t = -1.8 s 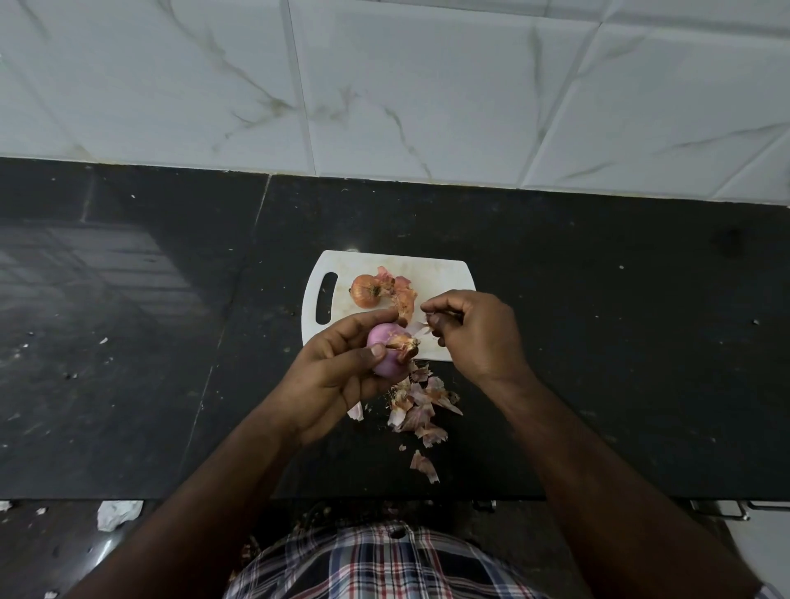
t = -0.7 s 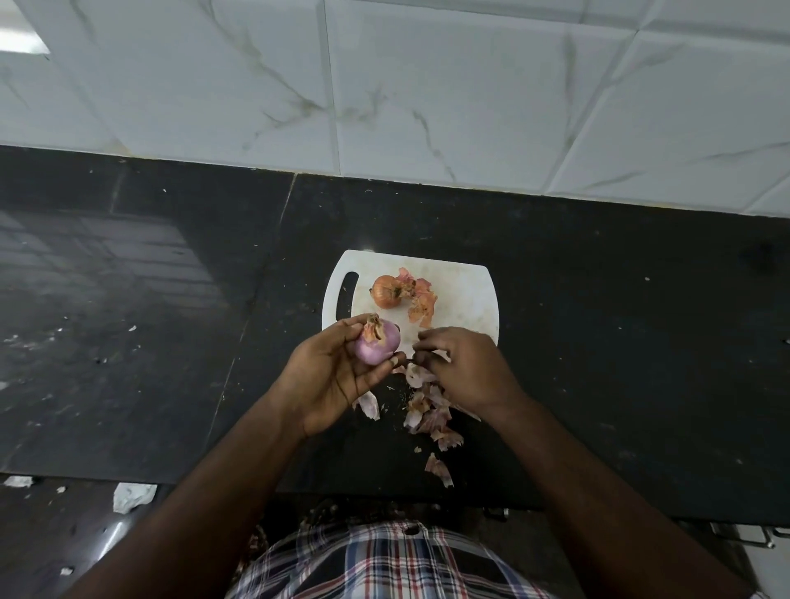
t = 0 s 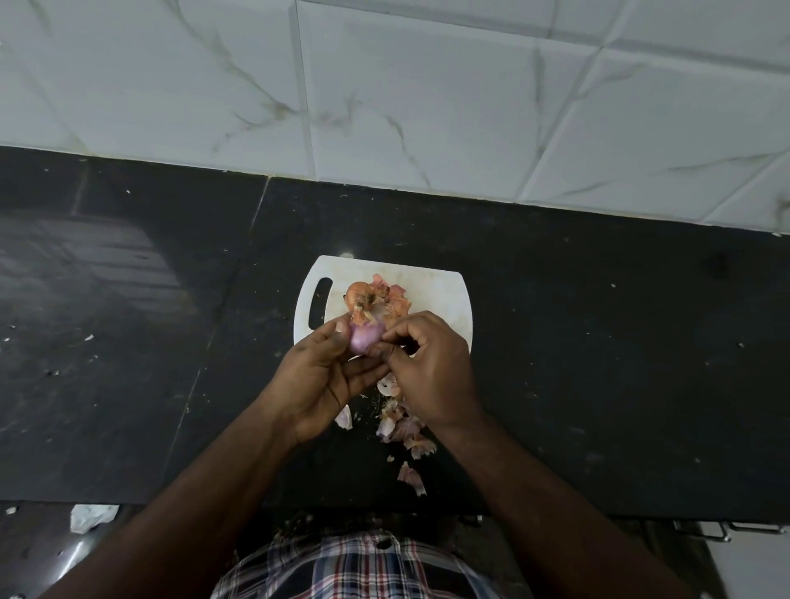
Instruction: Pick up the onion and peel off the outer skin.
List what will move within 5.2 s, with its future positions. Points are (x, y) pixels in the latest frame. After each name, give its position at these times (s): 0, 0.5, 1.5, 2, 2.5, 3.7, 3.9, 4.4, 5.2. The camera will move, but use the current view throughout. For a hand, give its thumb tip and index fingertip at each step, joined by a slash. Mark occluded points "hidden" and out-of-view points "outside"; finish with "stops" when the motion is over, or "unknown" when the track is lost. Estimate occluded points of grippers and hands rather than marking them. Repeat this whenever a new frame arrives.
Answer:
peeled purple onion: (365, 336) (369, 336) (372, 323) (373, 329) (374, 330) (342, 325) (350, 331) (356, 321) (367, 314)
left hand: (349, 323)/(376, 321) (351, 321)/(375, 319) (354, 309)/(383, 306) (357, 313)/(384, 313) (354, 315)/(381, 311) (337, 317)/(354, 314) (344, 313)/(362, 313) (340, 307)/(355, 311) (359, 308)/(367, 304)
right hand: (371, 344)/(383, 339) (365, 342)/(379, 320) (369, 327)/(386, 328) (384, 336)/(389, 320) (383, 333)/(386, 314) (391, 388)/(387, 377) (347, 344)/(353, 312) (376, 323)/(372, 296) (367, 311)/(371, 287)

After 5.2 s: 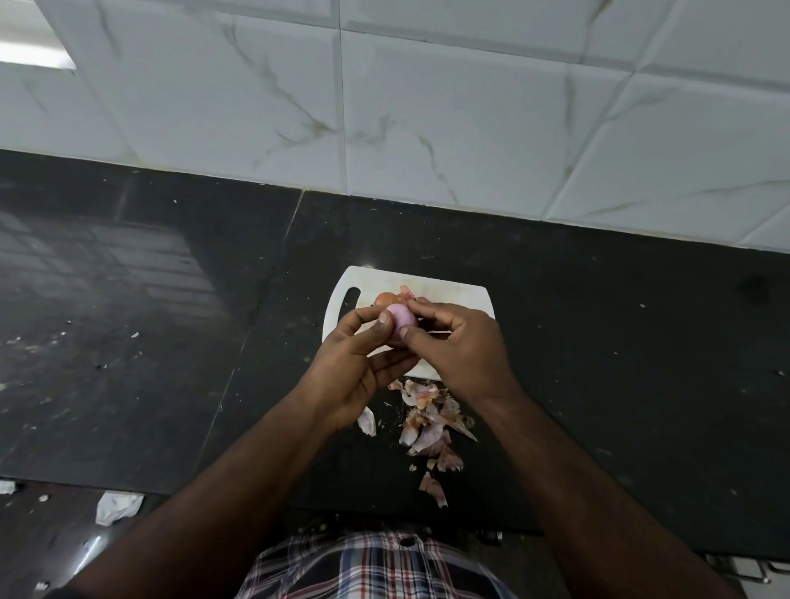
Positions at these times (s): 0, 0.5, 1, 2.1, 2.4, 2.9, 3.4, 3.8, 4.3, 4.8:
peeled purple onion: (399, 322) (400, 329) (406, 330) (392, 326) (393, 328) (388, 324) (406, 334) (426, 333) (435, 344) (462, 308)
left hand: (392, 316)/(397, 314) (398, 325)/(396, 315) (402, 326)/(398, 316) (372, 309)/(398, 317) (379, 301)/(400, 318) (370, 300)/(404, 322) (385, 314)/(386, 335) (408, 334)/(418, 315) (373, 304)/(384, 339) (401, 345)/(402, 333)
right hand: (400, 320)/(404, 297) (407, 324)/(409, 304) (423, 327)/(417, 309) (424, 327)/(420, 301) (394, 340)/(399, 301) (408, 325)/(406, 308) (399, 332)/(398, 311) (438, 311)/(415, 322) (439, 343)/(441, 335) (457, 311)/(464, 297)

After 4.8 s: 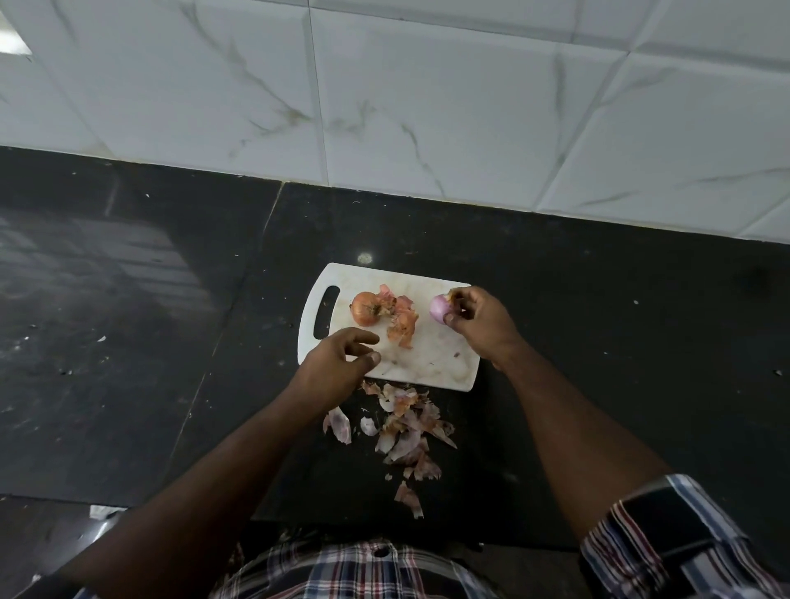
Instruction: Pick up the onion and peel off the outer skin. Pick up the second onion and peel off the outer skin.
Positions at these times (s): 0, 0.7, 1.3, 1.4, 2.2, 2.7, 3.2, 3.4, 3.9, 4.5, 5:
onion with orange-brown skin: (365, 308) (365, 308) (363, 318) (360, 334) (319, 366) (346, 355) (360, 352) (366, 353) (374, 342) (368, 340) (370, 355)
left hand: (376, 350)/(378, 337) (372, 330)/(352, 290) (378, 332)/(364, 300) (370, 349)/(359, 315) (318, 374)/(322, 347) (326, 329)/(356, 370) (343, 346)/(356, 333) (348, 342)/(361, 331) (373, 357)/(377, 315) (364, 354)/(375, 315) (378, 378)/(384, 327)
right hand: (438, 312)/(447, 297) (443, 326)/(458, 286) (511, 332)/(492, 324) (493, 333)/(477, 330) (376, 374)/(375, 366) (343, 376)/(354, 323) (362, 361)/(370, 321) (364, 356)/(373, 321) (390, 334)/(387, 324) (392, 328)/(382, 312) (395, 327)/(383, 314)

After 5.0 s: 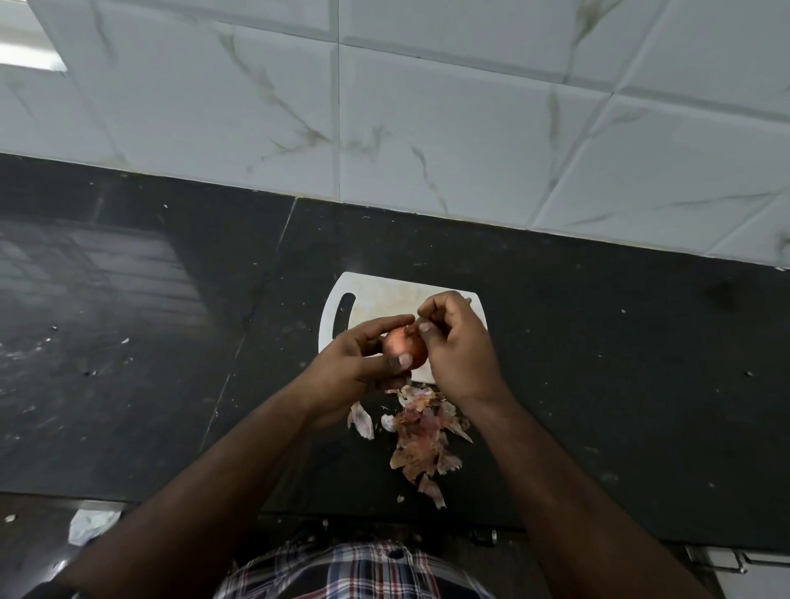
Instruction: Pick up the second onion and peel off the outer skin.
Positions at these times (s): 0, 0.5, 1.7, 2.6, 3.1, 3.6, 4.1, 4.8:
onion with orange-brown skin: (405, 347) (394, 339) (376, 344) (378, 343) (387, 338) (392, 335) (389, 330) (396, 336)
left hand: (415, 366)/(414, 323) (408, 357)/(409, 319) (370, 339)/(391, 328) (369, 336)/(393, 320) (375, 327)/(398, 319) (380, 317)/(395, 315) (384, 315)/(390, 313) (390, 325)/(393, 322)
right hand: (425, 322)/(417, 310) (419, 321)/(411, 295) (378, 342)/(378, 315) (406, 344)/(395, 314) (407, 327)/(401, 314) (411, 324)/(403, 309) (414, 325)/(411, 306) (429, 322)/(422, 307)

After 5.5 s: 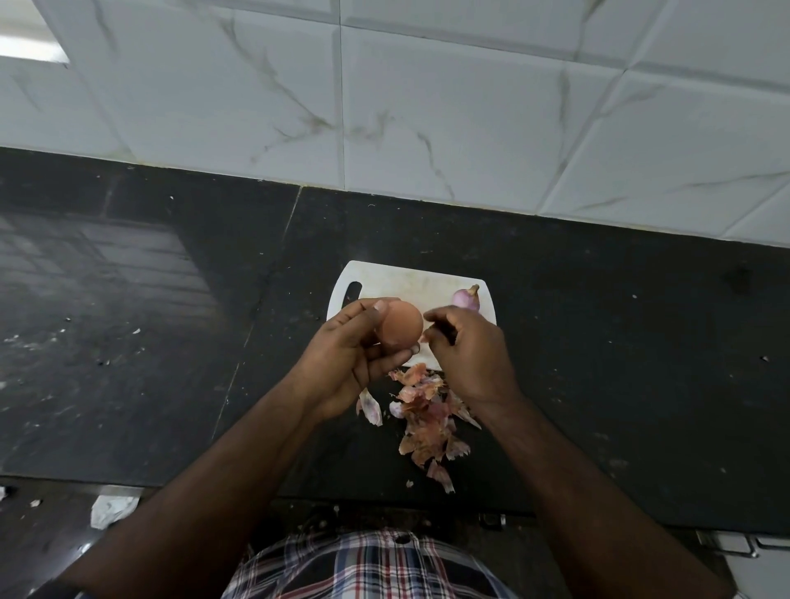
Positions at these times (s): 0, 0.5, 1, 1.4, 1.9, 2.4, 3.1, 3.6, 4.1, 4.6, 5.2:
onion with orange-brown skin: (400, 324) (398, 330) (395, 326) (382, 332) (394, 347) (424, 357) (417, 337) (393, 322) (395, 338) (403, 352) (404, 354)
left hand: (386, 306)/(403, 307) (398, 330)/(406, 305) (388, 316)/(401, 306) (373, 321)/(388, 312) (399, 360)/(403, 322) (431, 374)/(433, 333) (422, 359)/(416, 311) (393, 336)/(392, 304) (386, 353)/(402, 317) (401, 366)/(407, 329) (403, 379)/(406, 326)
right hand: (435, 327)/(425, 311) (395, 338)/(404, 297) (403, 324)/(408, 301) (404, 327)/(399, 322) (403, 344)/(408, 328) (442, 359)/(434, 340) (426, 340)/(428, 315) (410, 324)/(409, 312) (435, 358)/(427, 346) (424, 350)/(417, 339) (407, 346)/(407, 328)

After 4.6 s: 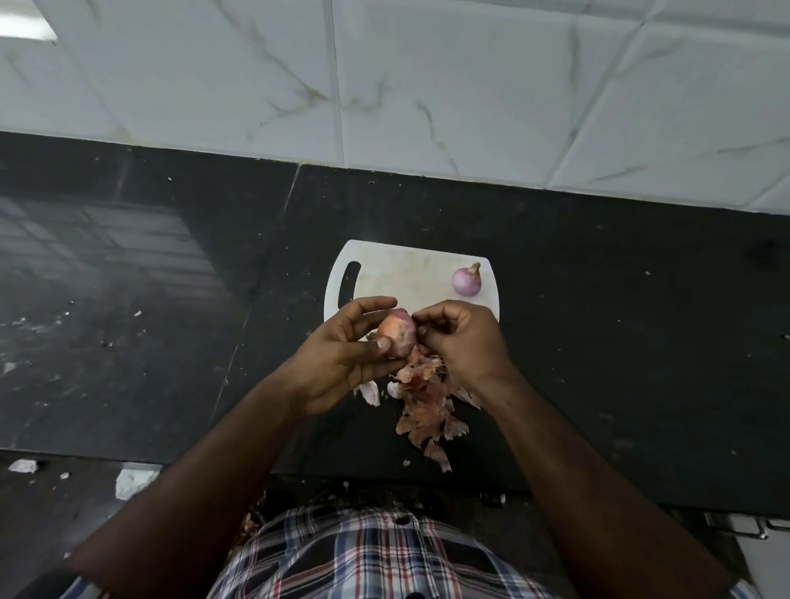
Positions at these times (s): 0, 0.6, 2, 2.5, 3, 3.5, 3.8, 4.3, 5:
left hand: (393, 346)/(400, 309) (395, 360)/(400, 306) (395, 350)/(396, 301) (384, 353)/(397, 308) (394, 352)/(405, 307) (394, 334)/(395, 299) (387, 339)/(389, 304) (395, 343)/(397, 307) (395, 365)/(399, 307)
right hand: (419, 331)/(411, 319) (400, 326)/(401, 308) (414, 306)/(403, 306) (422, 341)/(412, 324) (420, 308)/(410, 315) (412, 325)/(404, 311) (431, 322)/(413, 313) (413, 326)/(405, 321) (393, 330)/(399, 312)

